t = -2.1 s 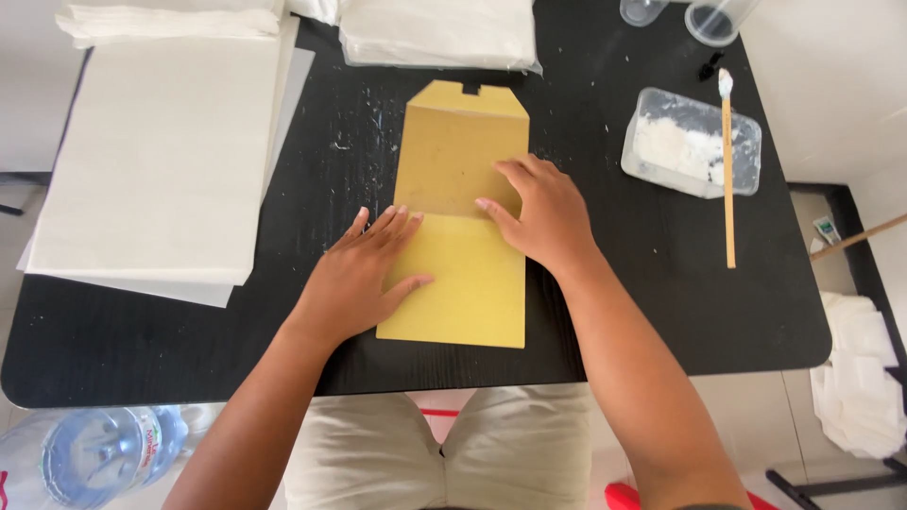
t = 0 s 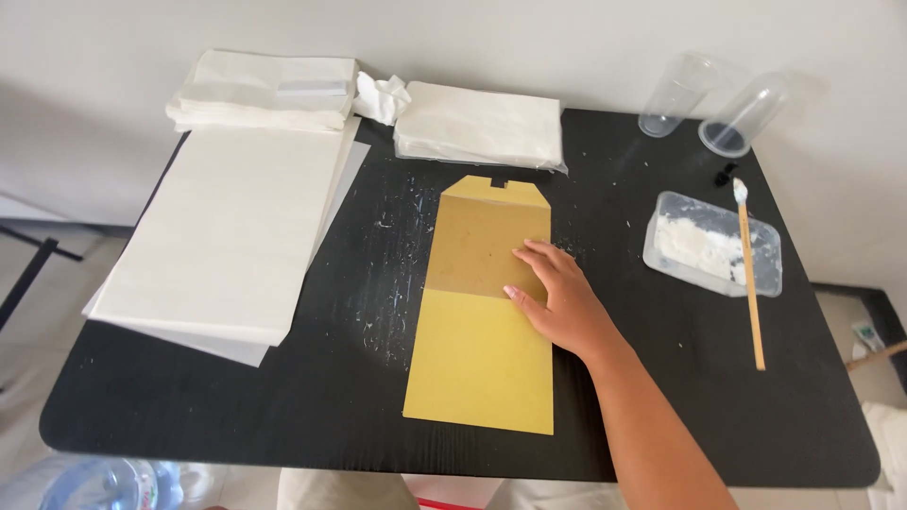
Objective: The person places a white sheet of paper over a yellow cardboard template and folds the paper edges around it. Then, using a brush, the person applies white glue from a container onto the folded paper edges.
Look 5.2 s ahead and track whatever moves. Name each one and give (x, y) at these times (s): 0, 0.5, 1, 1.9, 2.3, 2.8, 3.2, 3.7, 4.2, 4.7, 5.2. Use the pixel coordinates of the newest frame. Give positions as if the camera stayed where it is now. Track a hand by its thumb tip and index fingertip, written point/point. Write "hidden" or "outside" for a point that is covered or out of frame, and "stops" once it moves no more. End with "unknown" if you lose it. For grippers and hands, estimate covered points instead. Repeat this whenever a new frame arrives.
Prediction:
white paper sheet: (227, 224) (227, 224) (227, 224) (227, 224) (227, 224) (227, 224) (227, 224) (227, 238) (220, 231) (212, 226) (208, 223)
right hand: (514, 293)/(515, 255) (513, 288)/(514, 247) (513, 294)/(516, 255) (515, 298)/(518, 260) (517, 300)/(521, 262) (513, 295)/(517, 257) (514, 295)/(517, 256) (515, 295)/(520, 257) (512, 295)/(515, 257) (498, 288)/(499, 247) (319, 167)/(305, 129)

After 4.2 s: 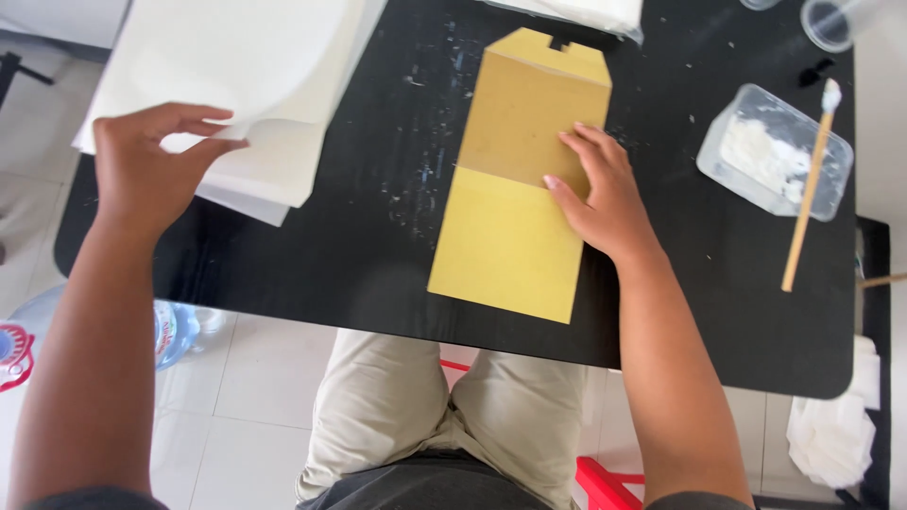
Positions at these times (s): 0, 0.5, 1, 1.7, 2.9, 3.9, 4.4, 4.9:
yellow cardboard template: (522, 178) (522, 178) (522, 178) (522, 178) (522, 178) (516, 243) (454, 219) (259, 119)
white paper sheet: (227, 57) (199, 43) (171, 21) outside (568, 178) (564, 124) (555, 123) (563, 57)
left hand: (242, 141)/(226, 121) (214, 95)/(219, 96) (267, 163)/(281, 147) (150, 118)/(174, 123) (419, 22)/(427, 44) outside outside outside
right hand: (551, 179)/(560, 137) (538, 169)/(547, 122) outside outside (708, 82)/(721, 76) (590, 146)/(604, 107) stops

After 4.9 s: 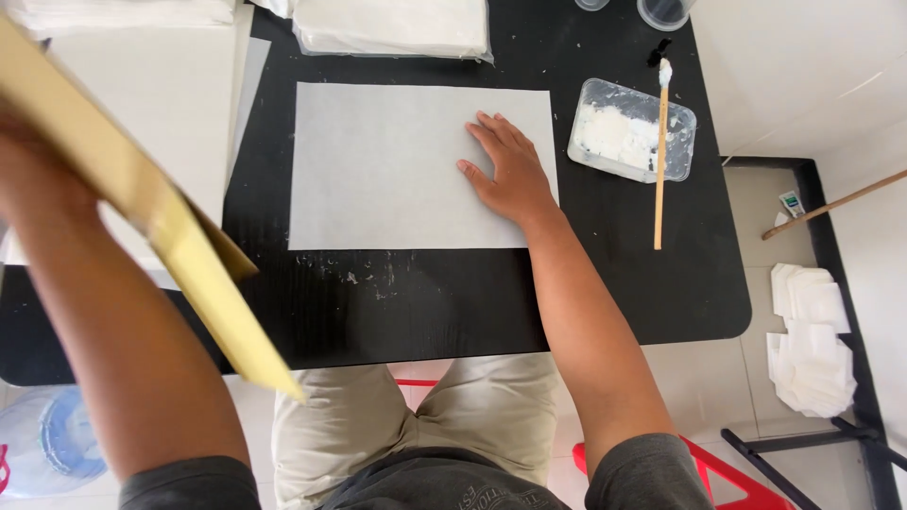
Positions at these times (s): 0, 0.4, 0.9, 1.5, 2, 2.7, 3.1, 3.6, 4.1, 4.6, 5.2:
yellow cardboard template: (149, 205) (402, 215) (404, 224) (413, 230) (416, 240) (416, 243) (417, 243) (416, 244) (415, 243) (422, 250) (422, 250)
white paper sheet: (421, 167) (421, 167) (421, 167) (421, 167) (421, 167) (421, 167) (421, 167) (421, 167) (421, 167) (421, 167) (402, 98)
left hand: outside/(27, 37) (328, 77)/(340, 80) (353, 102)/(356, 103) (354, 114)/(365, 113) (362, 127)/(370, 126) (364, 131)/(371, 130) (365, 130)/(372, 131) (365, 132)/(372, 130) (422, 179)/(417, 135) (434, 191)/(419, 132) (435, 188)/(420, 132)
right hand: (463, 162)/(468, 125) (465, 162)/(470, 124) (473, 158)/(467, 129) (480, 145)/(484, 116) (479, 146)/(480, 116) (478, 147)/(481, 116) (480, 147)/(480, 115) (479, 147)/(480, 115) (478, 146)/(480, 115) (491, 144)/(512, 113) (493, 140)/(531, 100)

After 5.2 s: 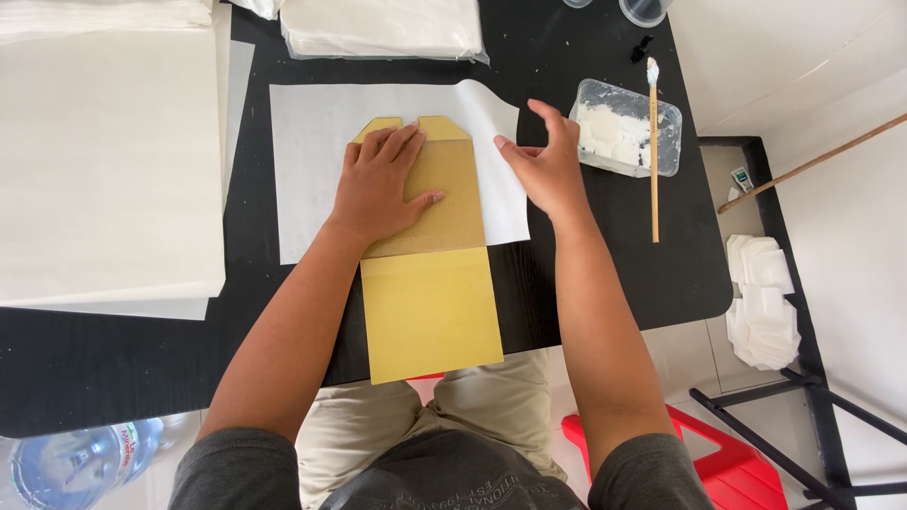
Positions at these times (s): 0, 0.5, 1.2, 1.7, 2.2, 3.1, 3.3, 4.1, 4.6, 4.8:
white paper sheet: (408, 106) (404, 103) (363, 120) (396, 164) (429, 174) stops
left hand: (442, 193)/(422, 137) (442, 192)/(422, 136) (392, 164)/(403, 127) (416, 173)/(394, 126) (428, 175)/(428, 138) (501, 195)/(493, 152) (506, 160)/(491, 116) (462, 257)/(479, 222) (506, 177)/(491, 123) (509, 167)/(489, 103)
right hand: (498, 144)/(532, 102) (514, 153)/(526, 113) (424, 175)/(412, 111) (435, 224)/(434, 163) (467, 279)/(487, 236) (466, 279)/(486, 239) (465, 280)/(485, 239) (466, 276)/(486, 237) stops

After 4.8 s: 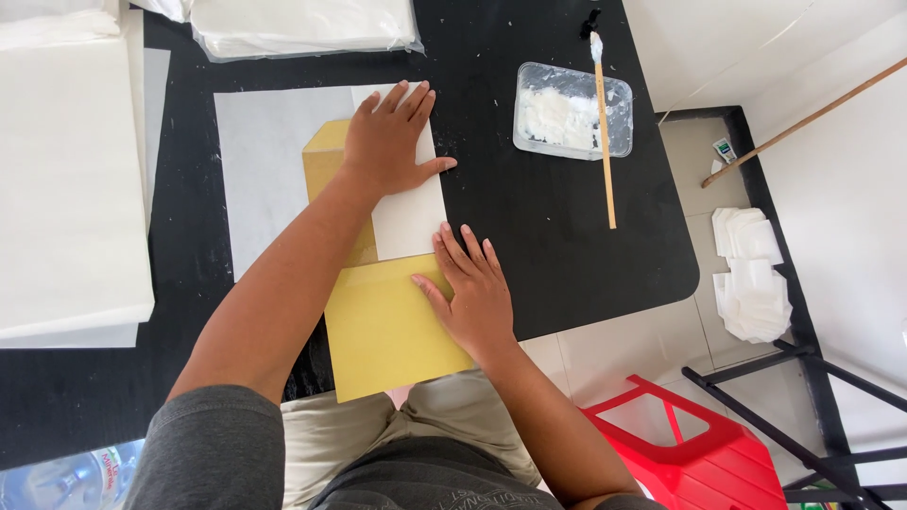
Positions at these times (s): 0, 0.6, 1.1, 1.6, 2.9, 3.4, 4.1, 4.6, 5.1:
white paper sheet: (343, 178) (343, 178) (343, 178) (343, 178) (343, 178) (343, 178) (344, 175) (346, 179) (365, 182)
left hand: (453, 160)/(429, 93) (411, 264)/(413, 213) (413, 265)/(420, 221) (411, 266)/(418, 220) (298, 171)/(234, 126) (288, 168)/(248, 134) (254, 144)/(159, 112) (226, 154)/(189, 197) (308, 131)/(275, 177)
right hand: (418, 280)/(434, 235) (420, 273)/(432, 237) (415, 189)/(425, 153) (388, 122)/(413, 91) (358, 155)/(364, 105) (360, 151)/(374, 100) stops

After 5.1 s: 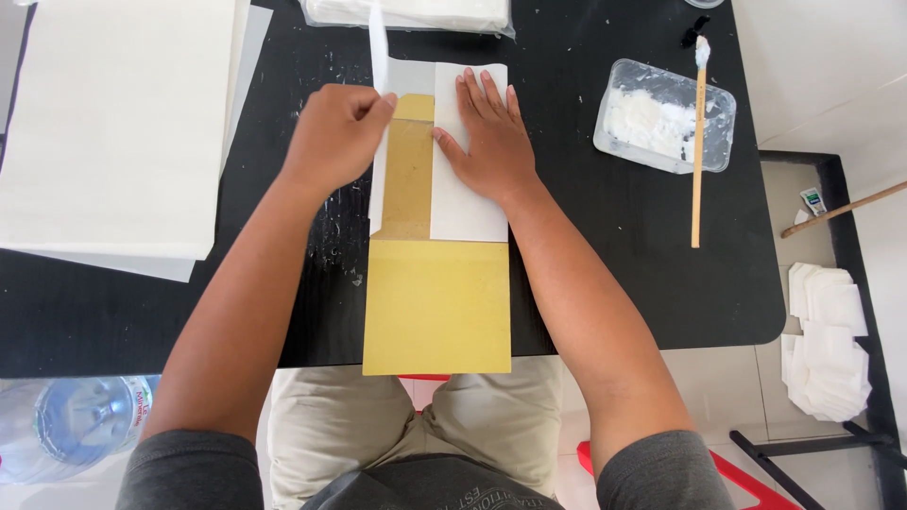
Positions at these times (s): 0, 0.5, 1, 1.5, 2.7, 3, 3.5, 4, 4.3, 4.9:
white paper sheet: (439, 153) (439, 147) (444, 148) (467, 153) stops
left hand: (391, 96)/(352, 135) (431, 135)/(417, 167) (438, 177)/(435, 159) (455, 171)/(441, 116) (453, 171)/(441, 117) (444, 169)/(438, 122) (446, 171)/(437, 118) (476, 181)/(464, 128) (475, 180)/(462, 128) (455, 136)/(434, 88)
right hand: (436, 128)/(458, 77) (442, 131)/(458, 80) (452, 116)/(460, 74) (457, 116)/(463, 73) (340, 117)/(376, 87) (356, 70)/(374, 53) (475, 173)/(491, 131) (482, 216)/(480, 173) (494, 210)/(482, 168) (490, 213)/(479, 173)

